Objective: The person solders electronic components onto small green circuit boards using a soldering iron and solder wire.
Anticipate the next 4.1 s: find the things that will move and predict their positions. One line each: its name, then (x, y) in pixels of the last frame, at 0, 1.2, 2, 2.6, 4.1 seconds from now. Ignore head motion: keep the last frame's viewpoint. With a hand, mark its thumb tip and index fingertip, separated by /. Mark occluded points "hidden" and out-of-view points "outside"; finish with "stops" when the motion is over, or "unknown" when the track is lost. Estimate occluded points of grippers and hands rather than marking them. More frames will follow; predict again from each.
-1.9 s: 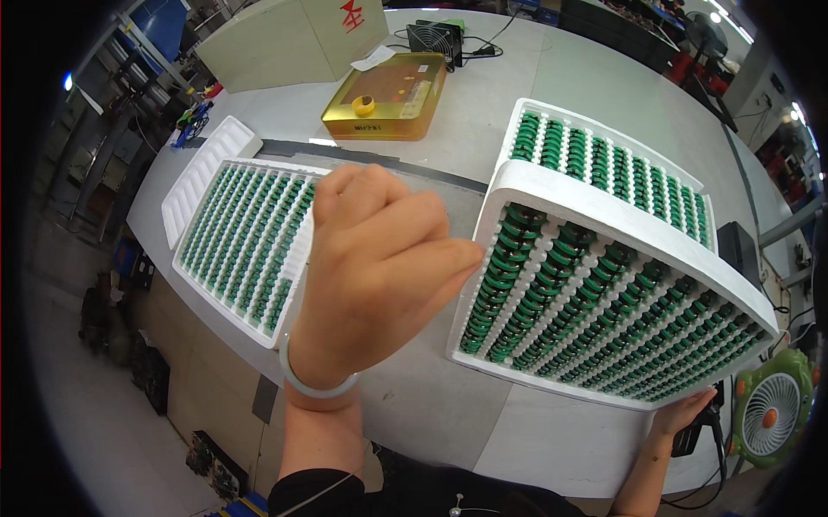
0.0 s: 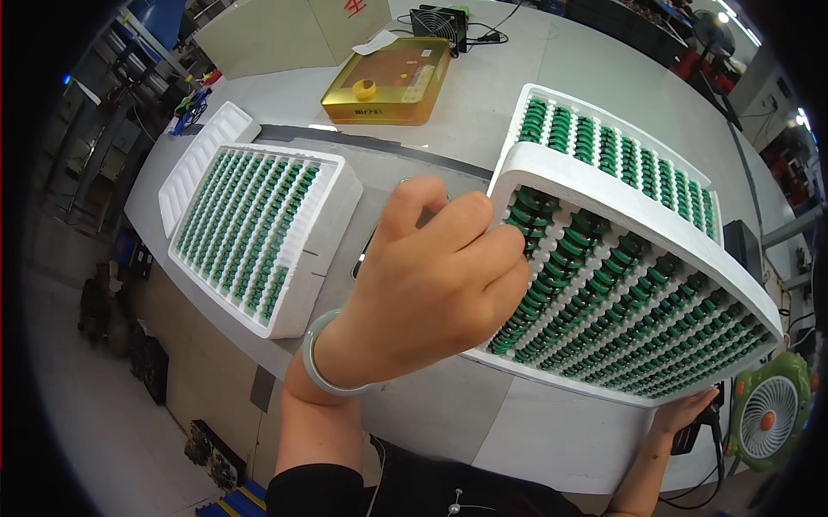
left hand: (495, 262)/(499, 268) (488, 265)/(488, 258) (466, 280)/(469, 273) (474, 282)/(484, 276) (486, 287)/(497, 271)

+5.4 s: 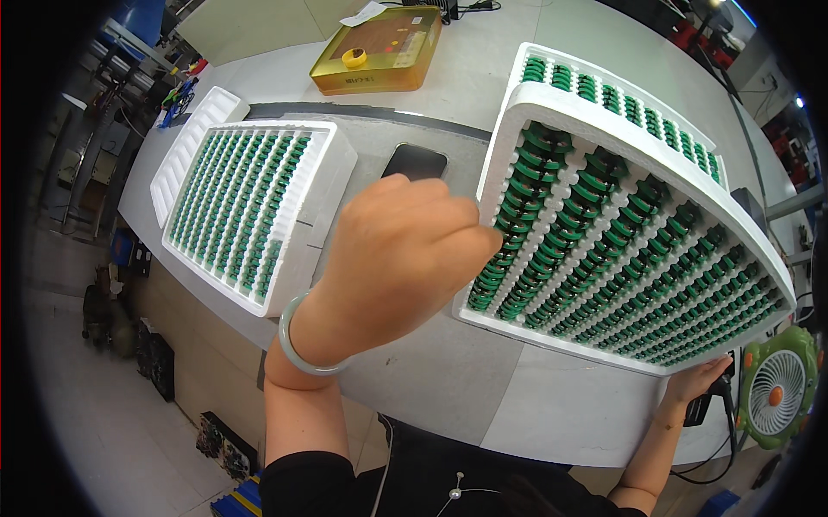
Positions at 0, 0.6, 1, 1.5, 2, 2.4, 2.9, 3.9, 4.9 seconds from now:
left hand: (477, 253)/(483, 243) (478, 261)/(479, 254) (482, 269)/(482, 264) (466, 266)/(466, 260) (477, 278)/(485, 272) (472, 269)/(473, 268) (469, 277)/(473, 275) (477, 277)/(463, 293) (477, 280)/(464, 296)

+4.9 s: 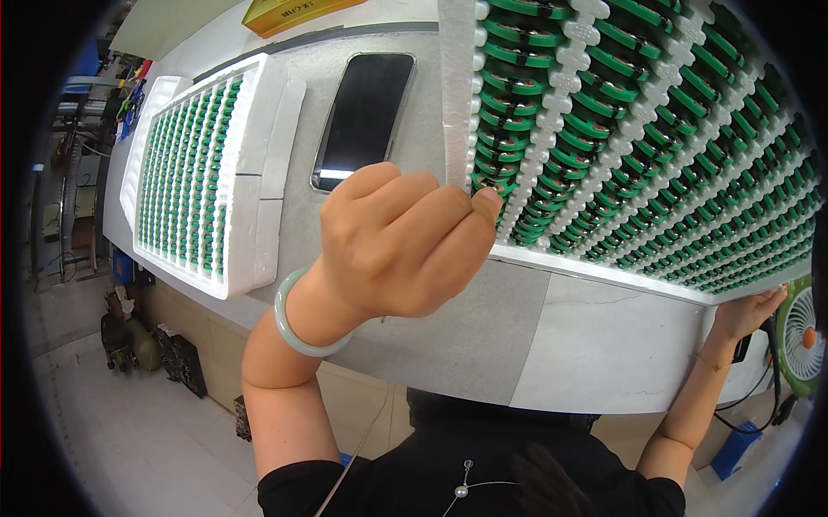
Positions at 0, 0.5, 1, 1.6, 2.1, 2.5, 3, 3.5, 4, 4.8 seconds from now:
small round green speaker: (489, 194) (485, 187) (482, 180) (495, 195) (498, 198) (493, 224) (633, 388) (637, 367) (631, 365) (639, 366)
left hand: (476, 194)/(459, 220) (462, 192)/(466, 190) (450, 185)/(465, 179) (440, 211)/(461, 201) (475, 228)/(483, 222) (464, 251)/(461, 248) (594, 375)/(621, 389) (611, 395)/(650, 364) (606, 388)/(649, 358) (612, 400)/(638, 345)
right hand: (777, 291)/(772, 272) (778, 295)/(775, 267) (777, 295)/(777, 266) (777, 302)/(773, 274) (777, 298)/(775, 271) (775, 298)/(772, 269) (638, 394)/(649, 367) (638, 384)/(658, 353) (632, 381)/(652, 357) (660, 362)/(657, 351)

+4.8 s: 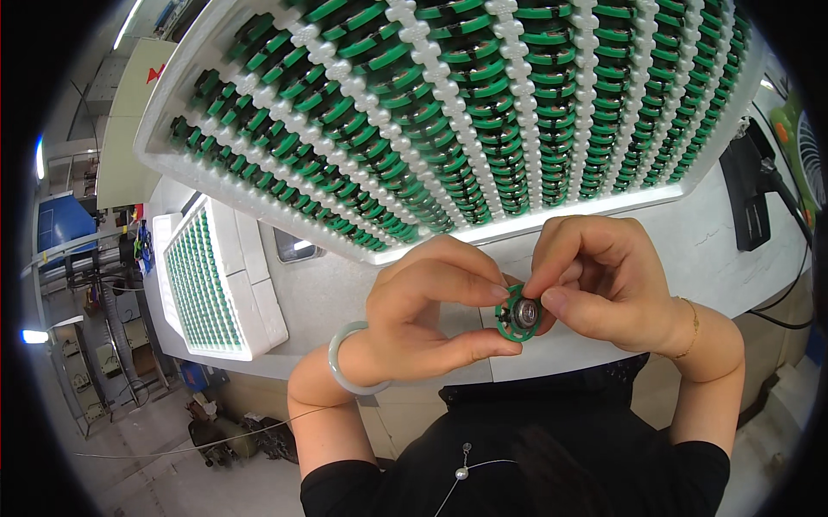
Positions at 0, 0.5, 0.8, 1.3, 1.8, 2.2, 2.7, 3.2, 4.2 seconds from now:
small round green speaker: (519, 313) (515, 307) (514, 296) (493, 320) (336, 227) (344, 234) hidden hidden hidden
left hand: (514, 356)/(497, 293) (498, 352)/(492, 275) (500, 340)/(494, 265) (470, 342)/(473, 331) (340, 259)/(339, 255) (342, 247)/(329, 245) (348, 233)/(338, 229) (343, 229)/(335, 228) (341, 240)/(339, 234)
right hand: (546, 301)/(539, 290) (542, 315)/(535, 286) (537, 327)/(531, 277) (507, 328)/(493, 309) (506, 292)/(489, 270) (510, 285)/(491, 267) (512, 277)/(493, 260) (506, 270)/(490, 253) (508, 270)/(493, 255)

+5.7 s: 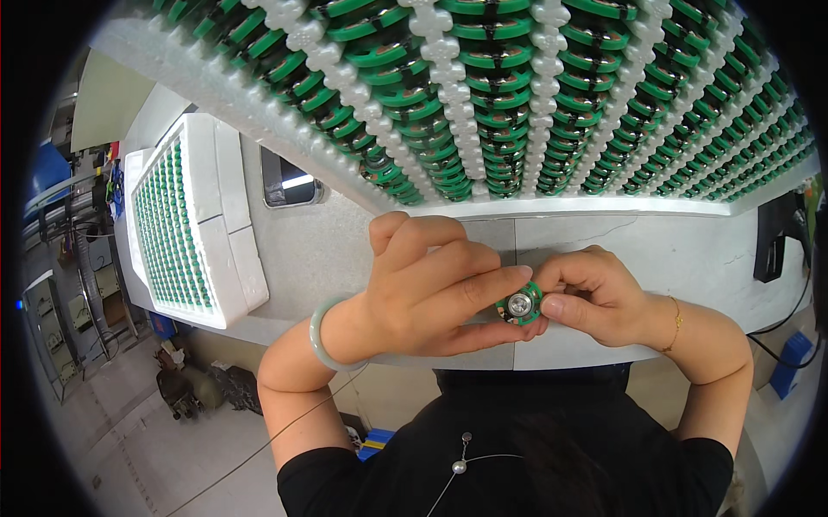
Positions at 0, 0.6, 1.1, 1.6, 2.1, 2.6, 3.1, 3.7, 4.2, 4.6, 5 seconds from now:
small round green speaker: (519, 304) (516, 319) (517, 321) (518, 323) (516, 321) (523, 304) (425, 225) (382, 174) (391, 171) hidden hidden
left hand: (516, 335)/(521, 271) (507, 354)/(506, 292) (508, 354)/(512, 297) (507, 352)/(513, 297) (506, 364)/(511, 291) (518, 339)/(516, 299) (387, 260)/(412, 260) (367, 194)/(377, 190) (378, 191)/(379, 176) (362, 190)/(366, 179) (369, 196)/(372, 182)
right hand: (545, 306)/(529, 311) (539, 314)/(530, 323) (540, 315)/(532, 322) (540, 313)/(532, 322) (539, 313)/(531, 329) (544, 289)/(537, 320) (547, 293)/(535, 311) (548, 303)/(535, 307) unknown

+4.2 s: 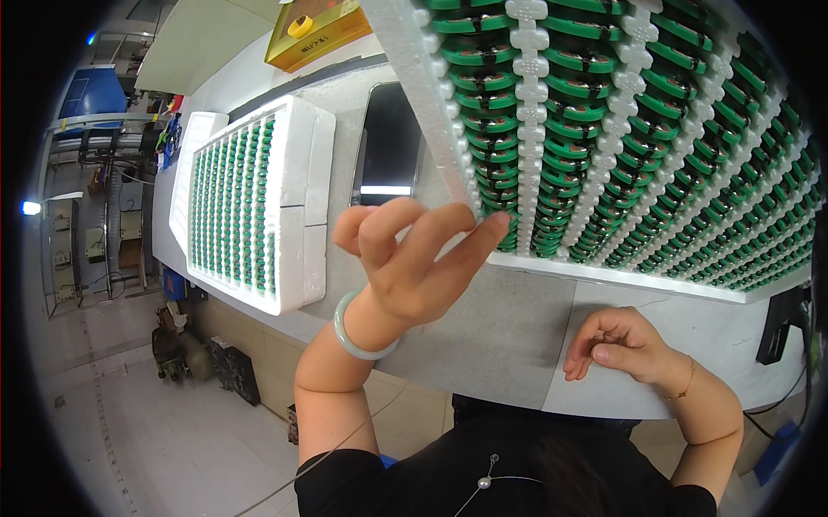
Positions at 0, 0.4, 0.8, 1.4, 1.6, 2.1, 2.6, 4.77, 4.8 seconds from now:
left hand: (479, 230)/(493, 221) (468, 227)/(481, 220) (469, 232)/(483, 224) (483, 240)/(495, 233) (468, 235)/(478, 223) (475, 238)/(485, 229) (474, 246)/(485, 235) (459, 270)/(486, 255) (461, 268)/(487, 254)

